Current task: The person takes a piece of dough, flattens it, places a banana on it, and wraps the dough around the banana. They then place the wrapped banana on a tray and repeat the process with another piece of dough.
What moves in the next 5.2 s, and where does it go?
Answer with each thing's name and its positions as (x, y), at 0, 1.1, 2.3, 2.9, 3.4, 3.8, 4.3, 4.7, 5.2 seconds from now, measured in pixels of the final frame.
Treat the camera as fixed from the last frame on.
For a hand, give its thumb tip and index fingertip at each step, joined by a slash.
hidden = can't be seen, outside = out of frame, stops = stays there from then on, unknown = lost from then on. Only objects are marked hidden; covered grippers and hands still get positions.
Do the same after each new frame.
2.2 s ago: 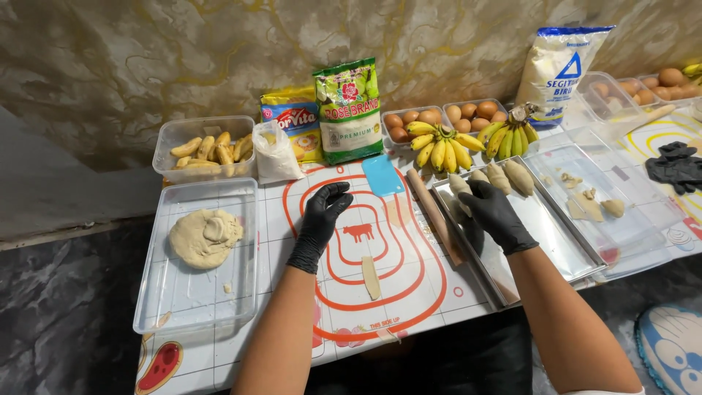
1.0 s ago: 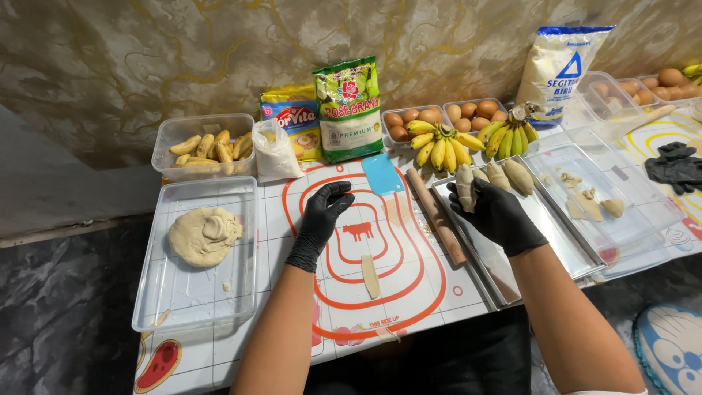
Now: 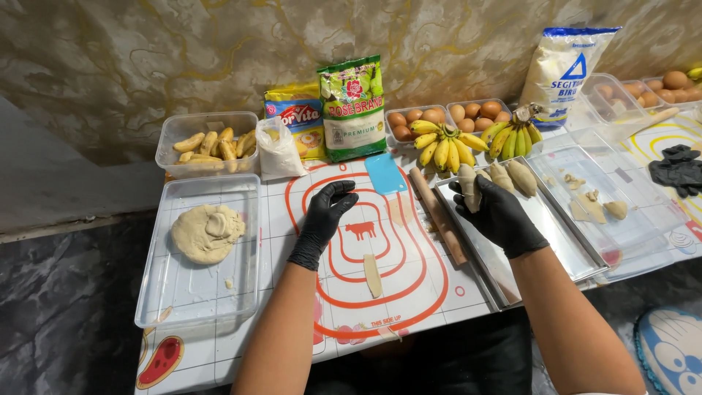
dough-wrapped banana: (469, 188) (407, 202) (341, 188) (337, 202) (336, 210) (331, 216) (333, 202) stops
left hand: (358, 197)/(353, 183) (369, 206)/(374, 187) (334, 181)/(331, 166) (316, 180)/(328, 171) (307, 177)/(334, 180) (294, 185)/(315, 201) (319, 177)/(331, 169) (303, 172)/(334, 163) (311, 170)/(335, 166)
right hand: (473, 183)/(474, 182) (413, 192)/(401, 183) (349, 199)/(341, 190) (352, 202)/(339, 210) (352, 206)/(344, 224) (345, 208)/(339, 229) (344, 208)/(338, 213) (347, 200)/(339, 213) (348, 203)/(339, 218)

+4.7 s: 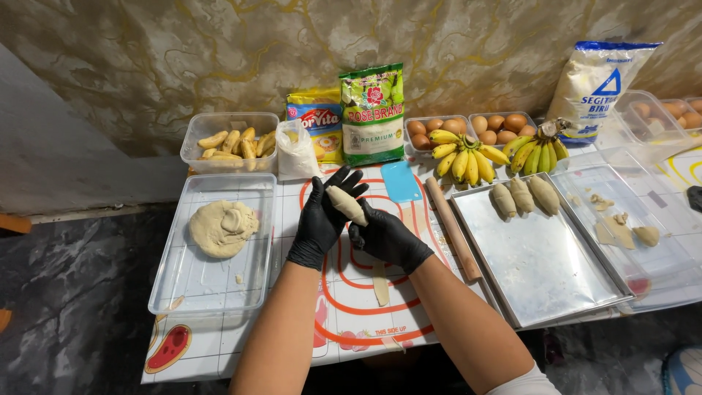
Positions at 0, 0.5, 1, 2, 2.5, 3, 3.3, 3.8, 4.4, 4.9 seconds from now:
dough-wrapped banana: (347, 205) (349, 210) (351, 208) (377, 198) (482, 201) (472, 207) (471, 213) stops
dough-wrapped banana: (502, 201) (502, 201) (502, 201) (502, 201) (502, 201) (502, 201) (502, 201) (495, 195) (488, 200) (485, 206)
left hand: (318, 174)/(350, 167) (326, 173)/(350, 170) (326, 181)/(343, 171) (337, 180)/(351, 170) (366, 199)/(367, 188) (372, 202)/(372, 191) (372, 205)/(372, 193) (376, 207)/(375, 195) stops
right hand: (361, 205)/(352, 217) (361, 208)/(351, 222) (352, 213)/(350, 222) (385, 202)/(373, 202) (470, 207)/(487, 195) (465, 217)/(484, 206) (519, 197)/(521, 187) (498, 209)/(509, 196) (485, 213)/(498, 193) (517, 190)/(527, 182)

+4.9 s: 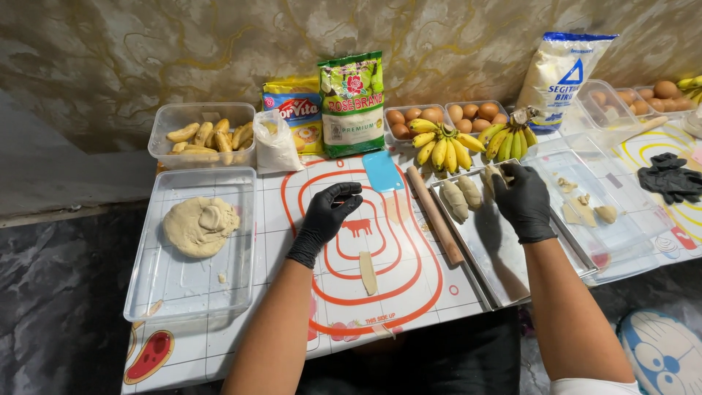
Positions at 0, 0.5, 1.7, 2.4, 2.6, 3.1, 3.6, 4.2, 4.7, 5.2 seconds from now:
large dough lump: (201, 226) (201, 226) (201, 226) (201, 226) (201, 226) (214, 225) stops
left hand: (362, 199)/(360, 186) (363, 198)/(361, 186) (361, 197)/(359, 186) (363, 199)/(359, 189) (354, 193)/(354, 184) (214, 229)/(204, 208) (208, 223)/(208, 216) (236, 228)/(212, 205) (227, 214)/(214, 215) (226, 200)/(217, 204)
right hand: (493, 177)/(502, 169) (482, 193)/(490, 171) (436, 234)/(434, 200) (365, 273)/(366, 267) (365, 263)/(362, 258) (368, 252)/(363, 239) stops

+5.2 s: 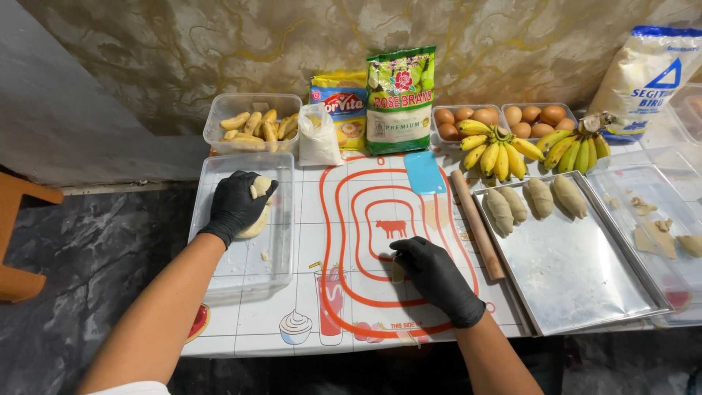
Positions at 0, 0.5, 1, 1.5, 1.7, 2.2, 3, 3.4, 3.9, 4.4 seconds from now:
left hand: (269, 188)/(260, 191) (262, 174)/(257, 193) (264, 180)/(267, 158) (254, 155)/(255, 177) (243, 145)/(257, 166) (225, 137)/(248, 164) (250, 143)/(255, 148) (235, 126)/(243, 137) (275, 185)/(255, 160) (271, 203)/(245, 198)

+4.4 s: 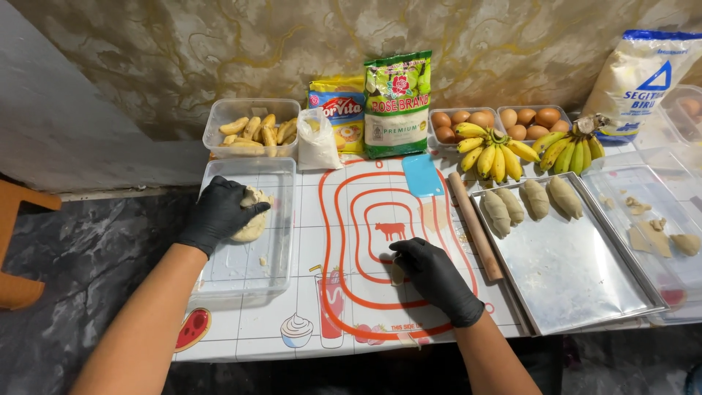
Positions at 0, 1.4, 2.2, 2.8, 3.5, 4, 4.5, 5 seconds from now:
flat dough strip: (397, 273) (397, 273) (397, 273) (396, 273) (396, 273) (401, 273) (403, 268) (402, 253)
small dough piece: hidden (245, 183) (237, 179) (245, 182) (227, 153) (291, 195) (346, 207) (360, 221)
left hand: (271, 207)/(245, 203) (265, 183)/(248, 194) (259, 179)/(246, 184) (249, 175)/(239, 181) (239, 163)/(233, 162) (261, 165)/(301, 164) (326, 180)/(351, 186) (355, 190)/(363, 198)
right hand: (398, 260)/(393, 246) (397, 259)/(391, 245) (397, 259)/(391, 245) (397, 259)/(392, 246) (398, 260)/(391, 246) (400, 259)/(396, 247) (406, 247)/(403, 234) (401, 238)/(397, 223)

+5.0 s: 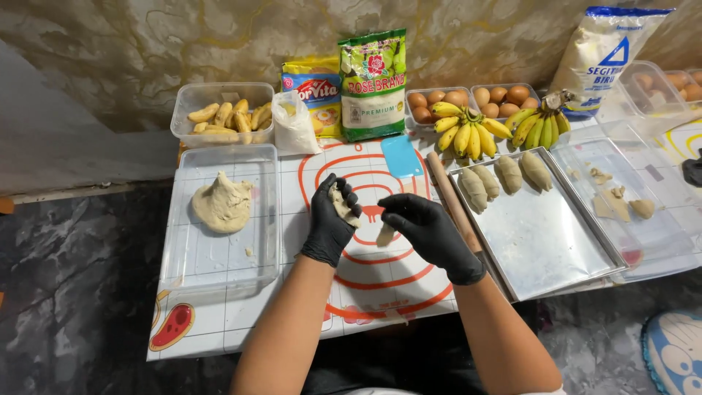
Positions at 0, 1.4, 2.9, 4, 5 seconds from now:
small dough piece: (342, 205) hidden hidden (352, 178) (348, 190)
left hand: (335, 174)/(344, 182) (344, 167)/(367, 172) (303, 166)/(355, 161) (310, 182)/(354, 161) (319, 163)/(363, 161)
right hand: (385, 218)/(380, 204) (399, 153)/(386, 179) (362, 172)/(366, 165) (356, 183)/(356, 167) (350, 190)/(349, 174)

